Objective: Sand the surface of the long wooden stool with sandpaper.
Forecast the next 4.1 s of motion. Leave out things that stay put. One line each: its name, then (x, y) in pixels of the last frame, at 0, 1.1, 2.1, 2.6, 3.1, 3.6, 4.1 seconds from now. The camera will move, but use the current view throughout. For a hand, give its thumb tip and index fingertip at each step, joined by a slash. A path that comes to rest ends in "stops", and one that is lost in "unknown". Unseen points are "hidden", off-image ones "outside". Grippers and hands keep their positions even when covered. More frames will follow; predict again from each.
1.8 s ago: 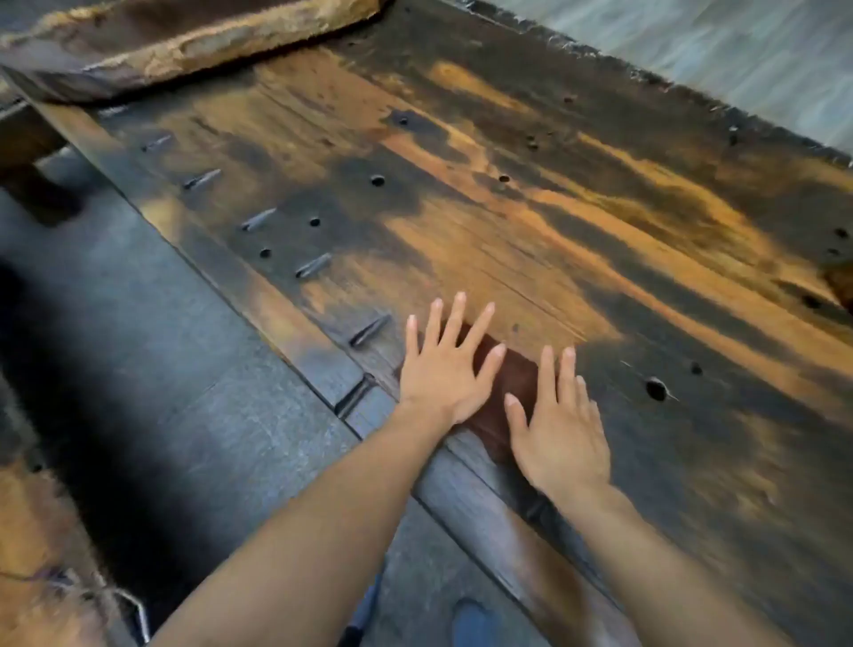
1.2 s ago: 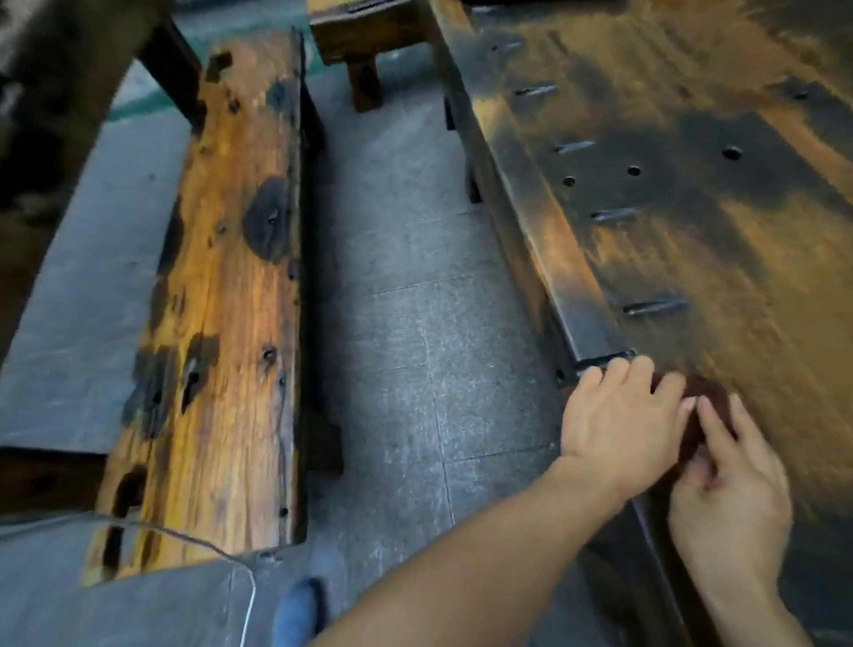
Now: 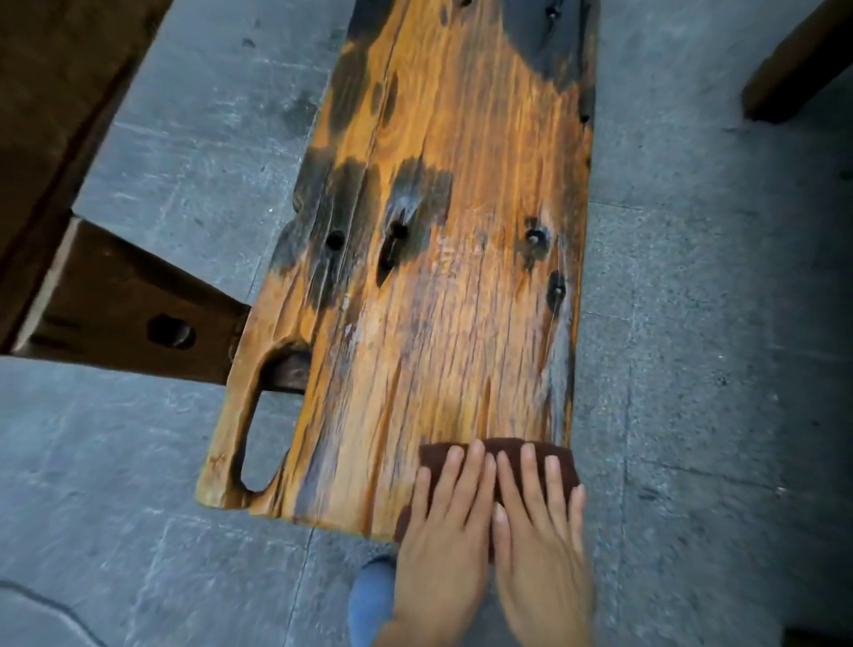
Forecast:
dark brown folded sandpaper: (490, 491) (515, 242) (519, 164) (449, 276) (326, 465) (287, 462) (303, 319)
left hand: (482, 509)/(479, 455) (508, 250)/(501, 219) (509, 169)/(505, 138) (434, 287)/(431, 249) (315, 488)/(312, 442) (269, 480)/(259, 449) (299, 328)/(272, 298)
right hand: (506, 495)/(505, 449) (521, 244)/(529, 209) (523, 166)/(527, 137) (451, 286)/(459, 251) (330, 477)/(340, 428) (285, 473)/(294, 423) (313, 320)/(309, 282)

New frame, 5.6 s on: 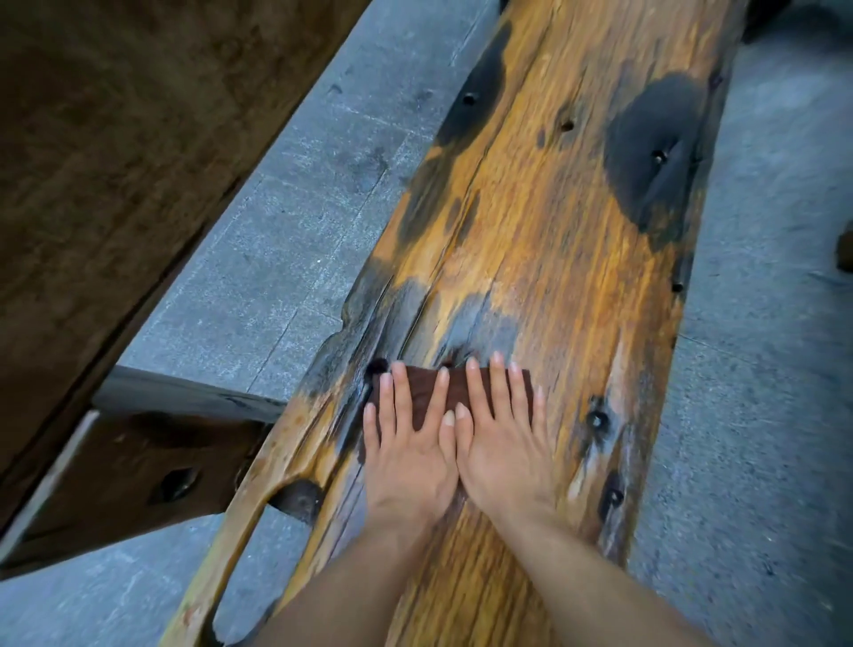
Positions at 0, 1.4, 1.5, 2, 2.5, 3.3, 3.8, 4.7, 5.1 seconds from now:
dark brown folded sandpaper: (450, 411) (590, 370) (601, 342) (626, 248) (633, 220) (548, 329) (507, 360) (557, 182) (562, 155)
left hand: (444, 414)/(431, 368) (589, 379)/(585, 331) (601, 348)/(596, 303) (629, 246)/(625, 210) (634, 221)/(628, 189) (535, 340)/(535, 294) (499, 363)/(496, 318) (553, 181)/(550, 146) (557, 154)/(550, 126)
right hand: (468, 405)/(481, 358) (604, 383)/(615, 340) (614, 353)/(628, 312) (644, 250)/(651, 216) (648, 223)/(659, 191) (556, 338)/(581, 296) (520, 360)/(535, 318) (570, 182)/(579, 150) (574, 151)/(581, 122)

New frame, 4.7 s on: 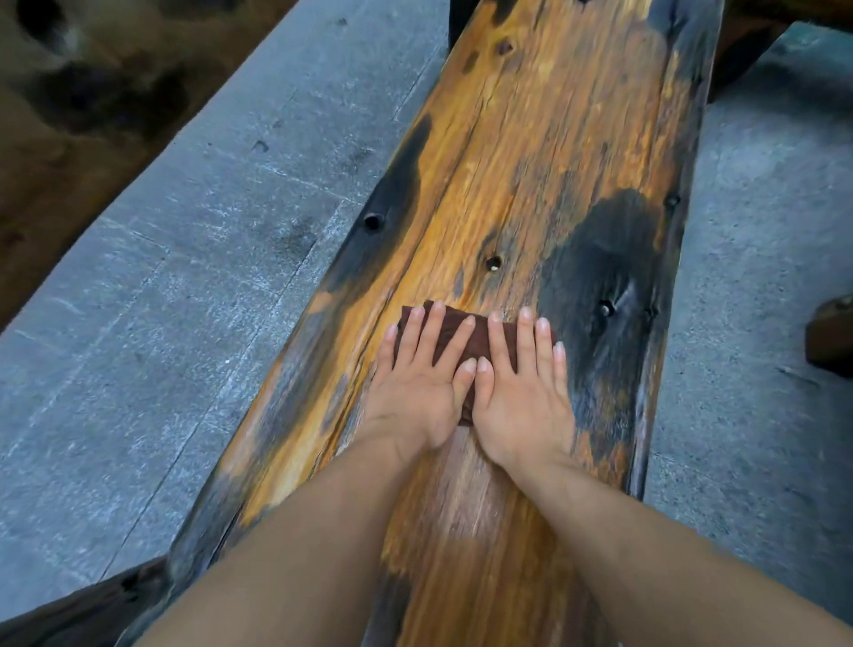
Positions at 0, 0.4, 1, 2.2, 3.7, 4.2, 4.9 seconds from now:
dark brown folded sandpaper: (473, 358) (483, 311) (386, 430) (318, 426) (438, 295) (554, 453) (602, 352)
left hand: (467, 357)/(462, 311) (476, 313)/(469, 269) (371, 442)/(359, 387) (305, 432)/(292, 380) (433, 302)/(416, 259) (549, 467)/(527, 406) (597, 365)/(596, 315)
right hand: (489, 361)/(503, 312) (496, 312)/(507, 267) (398, 428)/(419, 374) (331, 422)/(346, 365) (451, 288)/(459, 242) (575, 459)/(588, 399) (610, 357)/(637, 305)

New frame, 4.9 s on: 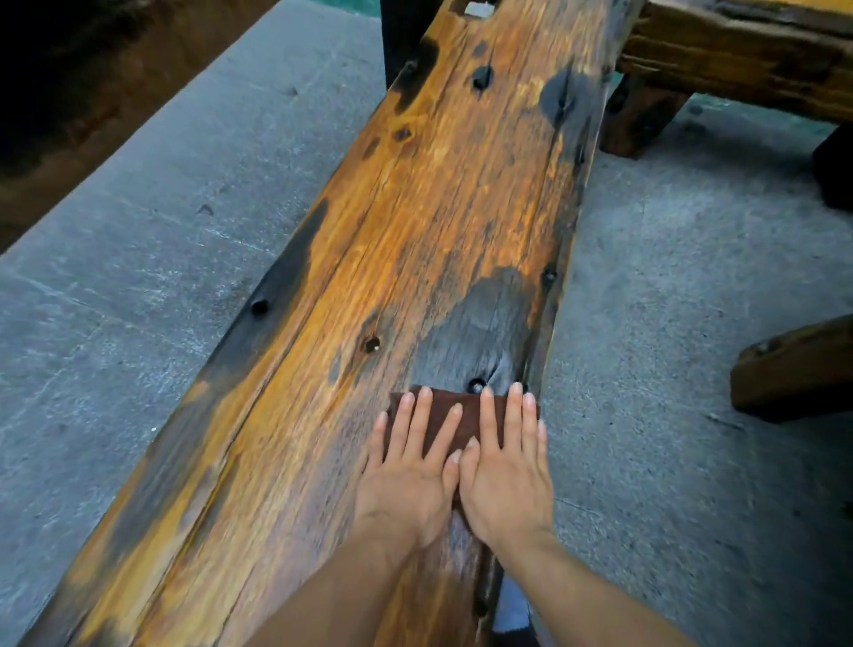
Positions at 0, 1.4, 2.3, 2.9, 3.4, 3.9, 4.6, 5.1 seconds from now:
dark brown folded sandpaper: (464, 435) (518, 224) (374, 380) (344, 404) (388, 309) (429, 218) (448, 170) (411, 222)
left hand: (456, 450)/(452, 401) (515, 232)/(510, 199) (368, 397)/(357, 354) (334, 423)/(325, 377) (384, 324)/(374, 285) (429, 228)/(417, 195) (447, 176)/(436, 152) (408, 231)/(395, 201)
right hand: (476, 437)/(499, 387) (528, 225)/(543, 194) (388, 380)/(408, 334) (353, 406)/(375, 358) (397, 306)/(408, 270) (442, 214)/(450, 183) (459, 165)/(465, 135) (420, 217)/(430, 187)

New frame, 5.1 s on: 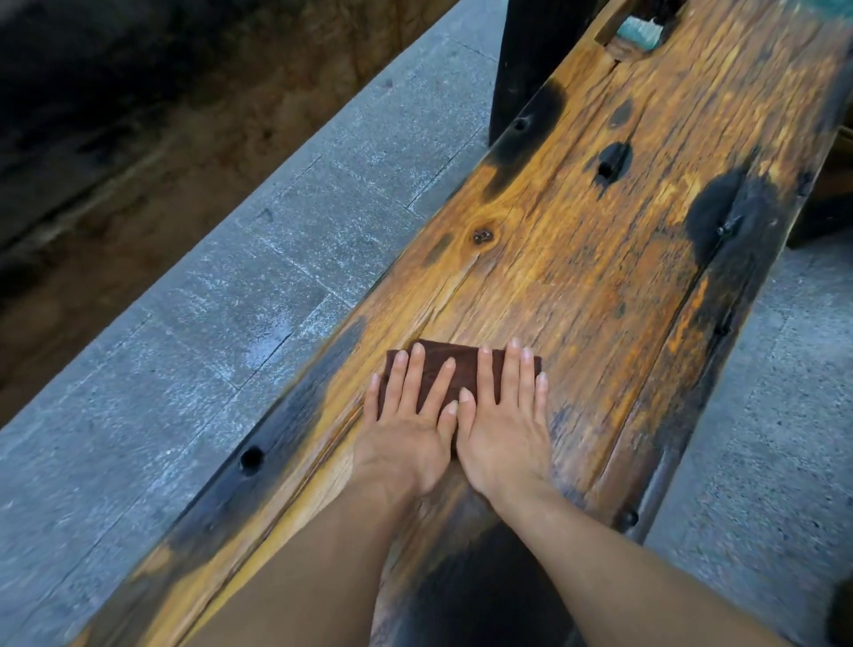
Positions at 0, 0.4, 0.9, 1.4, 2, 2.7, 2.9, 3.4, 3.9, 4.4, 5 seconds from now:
dark brown folded sandpaper: (460, 390) (362, 492) (267, 569) (292, 504) (410, 336) (476, 244) (476, 244) (539, 296) (636, 382) (655, 343) (724, 219)
left hand: (454, 400)/(447, 356) (353, 505)/(339, 458) (245, 601)/(250, 521) (274, 533)/(275, 463) (404, 342)/(399, 301) (475, 246)/(464, 213) (475, 247)/(464, 215) (534, 304)/(524, 263) (633, 387)/(618, 345) (649, 350)/(635, 316) (719, 223)/(729, 183)
right hand: (473, 388)/(498, 343) (371, 488)/(399, 431) (277, 563)/(308, 499) (302, 500)/(329, 441) (419, 330)/(441, 285) (486, 236)/(499, 199) (487, 239)/(500, 200) (553, 294)/(573, 251) (661, 383)/(656, 370) (672, 349)/(686, 321) (734, 226)/(762, 196)

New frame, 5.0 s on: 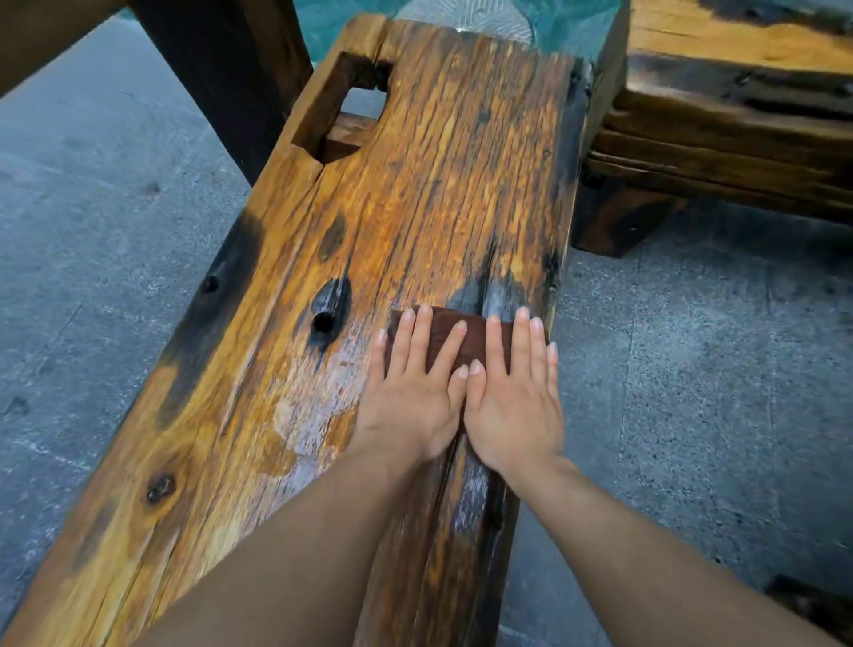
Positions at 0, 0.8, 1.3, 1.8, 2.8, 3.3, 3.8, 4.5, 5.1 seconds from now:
dark brown folded sandpaper: (465, 358) (385, 442) (281, 588) (316, 413) (310, 311) (171, 500) (183, 475) (303, 198) (403, 184)
left hand: (459, 367)/(454, 316) (376, 461)/(368, 407) (258, 625)/(259, 550) (300, 430)/(288, 373) (293, 324)/(277, 280) (140, 533)/(129, 468) (164, 487)/(161, 449) (294, 201)/(279, 170) (394, 187)/(378, 154)
right hand: (479, 364)/(502, 313) (402, 446)/(414, 384) (285, 601)/(316, 520) (324, 421)/(344, 358) (314, 312)/(328, 259) (172, 505)/(191, 428) (190, 493)/(210, 425) (307, 194)/(312, 151) (413, 187)/(420, 144)

